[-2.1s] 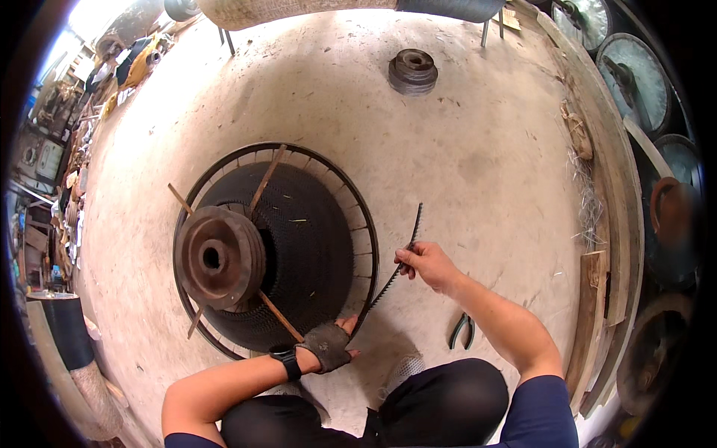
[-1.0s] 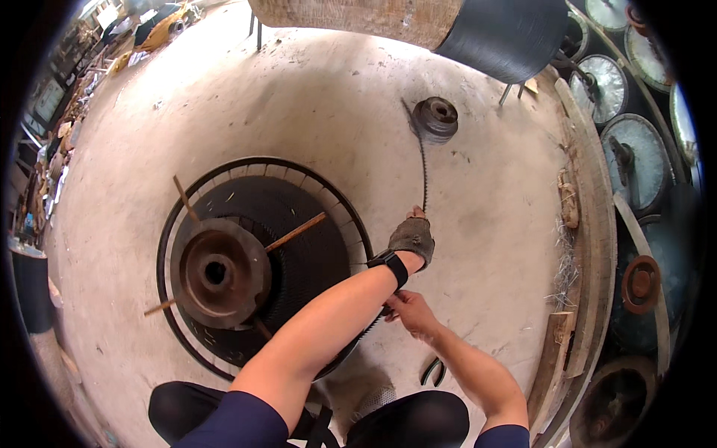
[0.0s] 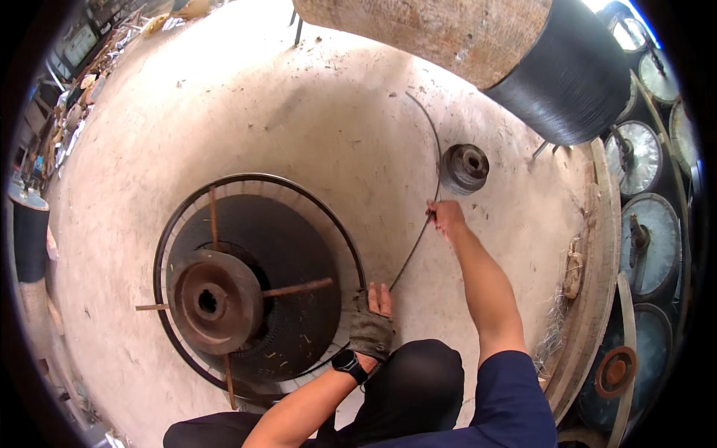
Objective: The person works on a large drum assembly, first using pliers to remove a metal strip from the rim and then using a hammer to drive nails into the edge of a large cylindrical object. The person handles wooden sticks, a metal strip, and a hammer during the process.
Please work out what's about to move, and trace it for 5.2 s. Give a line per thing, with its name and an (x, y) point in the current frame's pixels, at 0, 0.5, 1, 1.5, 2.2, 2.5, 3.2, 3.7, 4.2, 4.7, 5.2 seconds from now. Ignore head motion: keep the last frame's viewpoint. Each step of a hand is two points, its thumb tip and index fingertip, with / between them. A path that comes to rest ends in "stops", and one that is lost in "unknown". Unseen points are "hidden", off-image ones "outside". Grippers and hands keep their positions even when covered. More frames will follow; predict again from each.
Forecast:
serrated metal strip: (437, 190) (430, 156) (423, 140) (439, 157) (481, 193) (447, 198) (434, 163) (431, 190) (371, 289) stops
green-handled pliers: hidden hidden hidden hidden hidden hidden hidden hidden hidden (455, 357) (524, 399)
spoked wheel spool with coiled strip and pulley weight: (252, 289) (244, 291) (243, 292) (245, 293) (245, 292) (244, 293) (238, 295) (248, 285) stops
left hand: (390, 322)/(384, 286) (402, 275)/(406, 247) (431, 211)/(420, 187) (389, 317)/(377, 284) (420, 274)/(420, 253) (416, 249)/(417, 231) (413, 200)/(409, 193) (428, 212)/(417, 189) (376, 227)/(369, 202) (253, 414)/(263, 397) outside
right hand: (428, 201)/(428, 214) (460, 177)/(463, 182) (406, 251)/(401, 255) (431, 173)/(429, 179) (498, 160)/(494, 164) (488, 133)/(486, 138) (459, 339)/(463, 330) (426, 392)/(426, 384) (433, 389)/(438, 384) (468, 345)/(476, 342) (553, 371)/(543, 371)

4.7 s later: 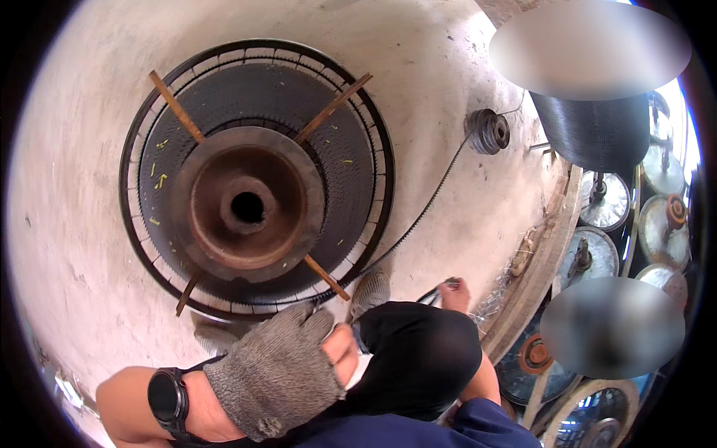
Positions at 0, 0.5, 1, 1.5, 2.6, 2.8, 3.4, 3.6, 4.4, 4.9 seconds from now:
green-handled pliers: (435, 293) (492, 338) (603, 363) (222, 113) hidden hidden hidden hidden hidden hidden
left hand: (328, 368)/(345, 343) outside/(235, 443) outside unknown
right hand: (443, 286)/(449, 285) (515, 328)/(508, 326) (664, 244)/(645, 245) (296, 40)/(287, 67) unknown

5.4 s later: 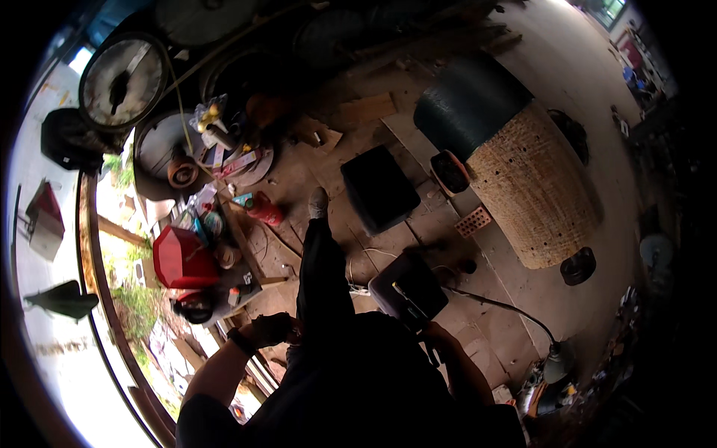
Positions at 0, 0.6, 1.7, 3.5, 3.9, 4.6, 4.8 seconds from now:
green-handled pliers: (429, 347) (360, 289) (420, 264) (337, 237) (331, 233) hidden hidden
left hand: (300, 340)/(303, 337) (243, 201)/(242, 202) (293, 163)/(295, 169) (390, 169)/(397, 170) (386, 174)/(392, 175) (376, 182)/(382, 183) (376, 184)/(380, 185)
right hand: (413, 339)/(411, 329) (351, 278)/(352, 275) (407, 258)/(403, 255) (342, 234)/(338, 237) (338, 232)/(334, 236) (374, 237)/(377, 242) (385, 237)/(386, 241)

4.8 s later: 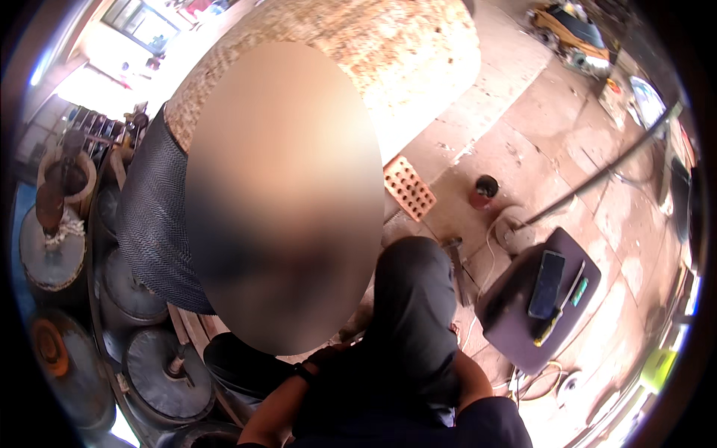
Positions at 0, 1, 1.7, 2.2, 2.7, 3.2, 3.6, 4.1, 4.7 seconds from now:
serrated metal strip: hidden hidden hidden (386, 247) (416, 203) (386, 198) (343, 204) (336, 158) (278, 171)
left hand: (354, 365)/(357, 352) (366, 352)/(370, 351) (368, 359)/(370, 360) (373, 360)/(373, 361) (358, 348)/(359, 334) (350, 290)/(345, 257) (319, 230)/(304, 205) (328, 185)/(324, 182) (268, 163)/(274, 154)
right hand: (438, 329)/(443, 324) (393, 236)/(388, 230) (372, 260)/(366, 254) (405, 249)/(402, 247) (445, 199)/(441, 201) (407, 207)/(411, 206) (384, 214)/(387, 208) (353, 228)/(345, 225) (334, 197)/(327, 189)

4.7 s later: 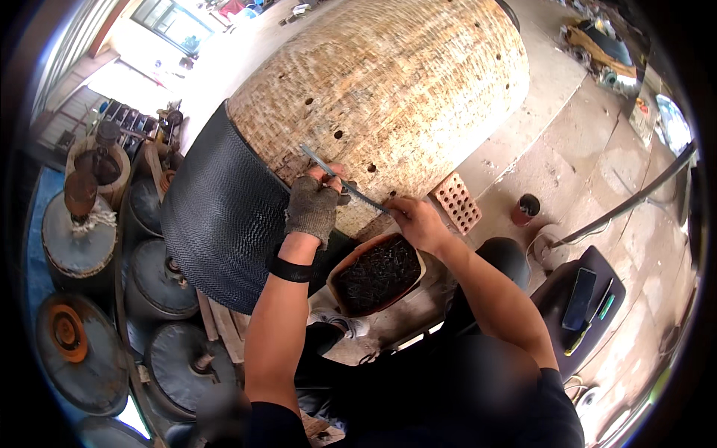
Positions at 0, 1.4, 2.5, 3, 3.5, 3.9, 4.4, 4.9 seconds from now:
serrated metal strip: (345, 185) (364, 154) (346, 170) (336, 177) (336, 179) (332, 180) (329, 187) (315, 197)
left hand: (338, 177)/(343, 168) (356, 135)/(359, 142) (368, 183)/(375, 179) (361, 195)/(369, 189) (363, 198)/(368, 191) (357, 199)/(363, 190) (355, 201)/(362, 192) (337, 204)/(341, 190)
right hand: (396, 213)/(389, 204) (394, 191)/(394, 194) (388, 205)/(393, 207) (384, 217)/(397, 221) (384, 222)/(387, 220) (383, 223)/(386, 221) (385, 221)/(386, 217) (379, 224)/(377, 215)

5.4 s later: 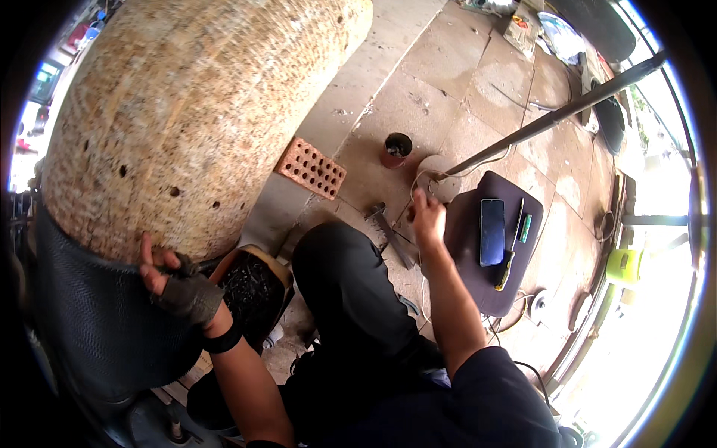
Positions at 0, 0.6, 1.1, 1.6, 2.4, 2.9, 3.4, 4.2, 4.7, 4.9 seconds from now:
serrated metal strip: hidden hidden (139, 201) (163, 189) (189, 167) (227, 150) (251, 157) (243, 155) (232, 176) (224, 197)
green-handled pliers: hidden hidden hidden (346, 160) (220, 172) (260, 155) (295, 161) (276, 172) (263, 196) (247, 224)
left hand: (140, 268)/(145, 234) (128, 261)/(144, 231) (165, 225)/(192, 207) (179, 223)/(202, 214) (200, 212)/(222, 202) (227, 197)/(246, 194) (246, 204)/(259, 199) (241, 203)/(258, 196) (226, 212)/(250, 209) (218, 223)/(246, 220)
right hand: (416, 190)/(412, 205) (396, 310)/(401, 297) (386, 261)/(387, 260) (372, 203)/(361, 184) (275, 176)/(216, 169) (279, 176)/(275, 158) (311, 189)/(302, 168) (293, 202)/(285, 179) (316, 238)/(274, 224) (310, 270)/(254, 255)

